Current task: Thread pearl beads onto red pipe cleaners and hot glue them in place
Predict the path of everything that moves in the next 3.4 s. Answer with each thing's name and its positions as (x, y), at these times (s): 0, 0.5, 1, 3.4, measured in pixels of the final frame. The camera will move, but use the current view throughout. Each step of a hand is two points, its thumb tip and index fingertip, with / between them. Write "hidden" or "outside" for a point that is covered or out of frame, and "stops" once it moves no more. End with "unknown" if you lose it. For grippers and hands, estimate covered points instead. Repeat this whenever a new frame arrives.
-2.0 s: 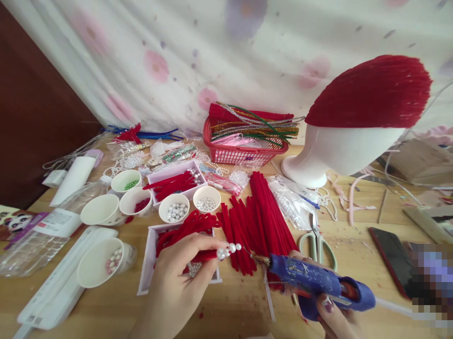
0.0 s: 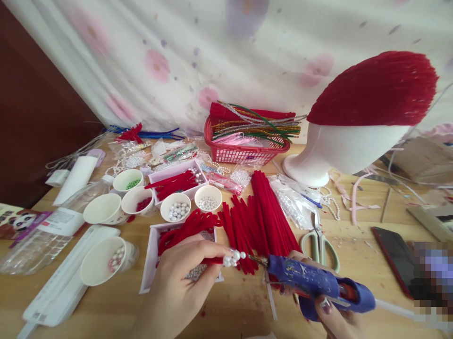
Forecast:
blue hot glue gun: (316, 282) (319, 285) (320, 286) (321, 291)
right hand: (319, 292)/(288, 290) (320, 295)/(298, 303) (318, 295)/(296, 290) (326, 302)/(291, 300)

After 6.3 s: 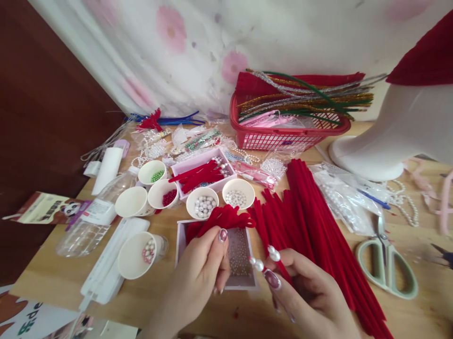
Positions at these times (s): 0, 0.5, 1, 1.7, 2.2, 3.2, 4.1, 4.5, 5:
pearl-tipped red pipe cleaners: (273, 266) (266, 269) (258, 271) (258, 269) (260, 268) (260, 269) (260, 267) (264, 272) (269, 280)
left hand: (225, 234)/(223, 263) (225, 238)/(220, 234) (216, 233)/(218, 241) (230, 238)/(232, 242) (237, 242)/(237, 244) (234, 242)/(236, 244) (236, 244)/(235, 244) (237, 249)/(238, 258) (235, 256)/(236, 259)

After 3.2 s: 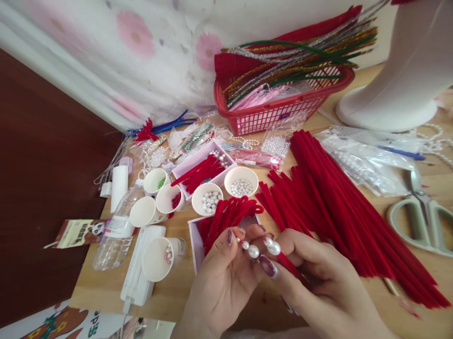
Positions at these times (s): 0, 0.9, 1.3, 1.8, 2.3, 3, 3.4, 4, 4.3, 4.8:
pearl-tipped red pipe cleaners: (270, 254) (271, 253) (275, 257) (281, 265) (275, 260) (279, 261) (280, 264) (290, 267) (295, 272) (315, 278)
left hand: (238, 232)/(241, 234) (240, 234)/(240, 234) (240, 239)/(244, 247) (240, 246)/(244, 248) (242, 242)/(252, 248) (246, 247)/(246, 246) (248, 244)/(253, 252) (255, 251)/(253, 253) (261, 256)/(266, 263) (236, 242)/(243, 230)
right hand: (261, 259)/(274, 281) (261, 258)/(275, 281) (263, 262)/(269, 283) (261, 274)/(280, 293) (260, 267)/(275, 294) (260, 271)/(285, 302) (275, 270)/(272, 305) (279, 272)/(280, 311) (283, 277)/(283, 315) (301, 284)/(298, 324)

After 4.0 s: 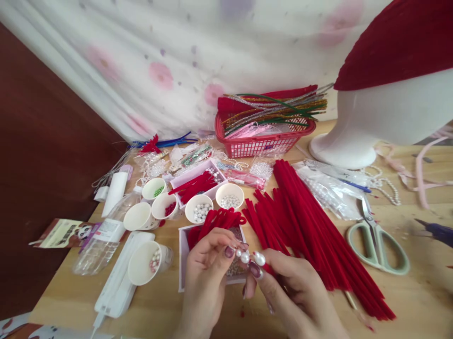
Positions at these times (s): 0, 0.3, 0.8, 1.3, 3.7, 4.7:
pearl-tipped red pipe cleaners: (259, 261) (263, 264) (277, 271) (283, 265) (234, 278) (234, 270)
left hand: (233, 245)/(232, 249) (238, 249)/(241, 257) (219, 240)/(227, 233) (228, 247)/(239, 241) (208, 234)/(212, 243) (218, 237)/(222, 240)
right hand: (250, 265)/(250, 302) (253, 269)/(252, 306) (266, 273)/(263, 313) (290, 266)/(281, 278) (234, 262)/(231, 282) (233, 256)/(232, 281)

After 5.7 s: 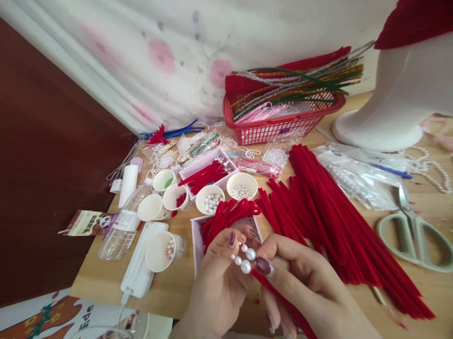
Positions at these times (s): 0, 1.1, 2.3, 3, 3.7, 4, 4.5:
pearl-tipped red pipe cleaners: (256, 269) (256, 270) (267, 276) (266, 276) (269, 276) (271, 273) (271, 273)
left hand: (242, 236)/(241, 235) (240, 234)/(239, 240) (253, 245)/(255, 259) (252, 241)/(255, 256) (257, 244)/(256, 256) (262, 241)/(262, 257) (259, 244)/(257, 247)
right hand: (255, 255)/(253, 279) (258, 268)/(249, 281) (264, 267)/(265, 296) (264, 266)/(264, 293) (269, 264)/(268, 291) (268, 261)/(270, 287) (266, 258)/(269, 287)

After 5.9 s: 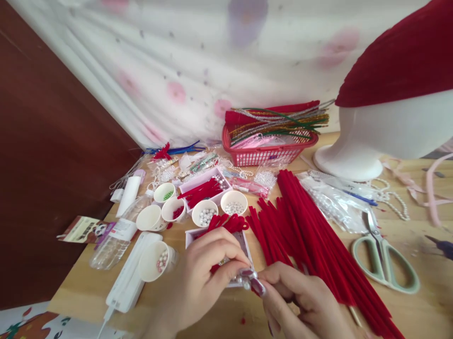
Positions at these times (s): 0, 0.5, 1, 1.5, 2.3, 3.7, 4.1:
pearl-tipped red pipe cleaners: (255, 284) (271, 285) (294, 278) (302, 274) (316, 274) (308, 284) (292, 293)
left hand: (245, 255)/(250, 270) (257, 256)/(263, 272) (226, 237)/(235, 265) (278, 253)/(276, 255) (293, 253)/(294, 264) (274, 263)/(287, 268) (258, 272)/(274, 279)

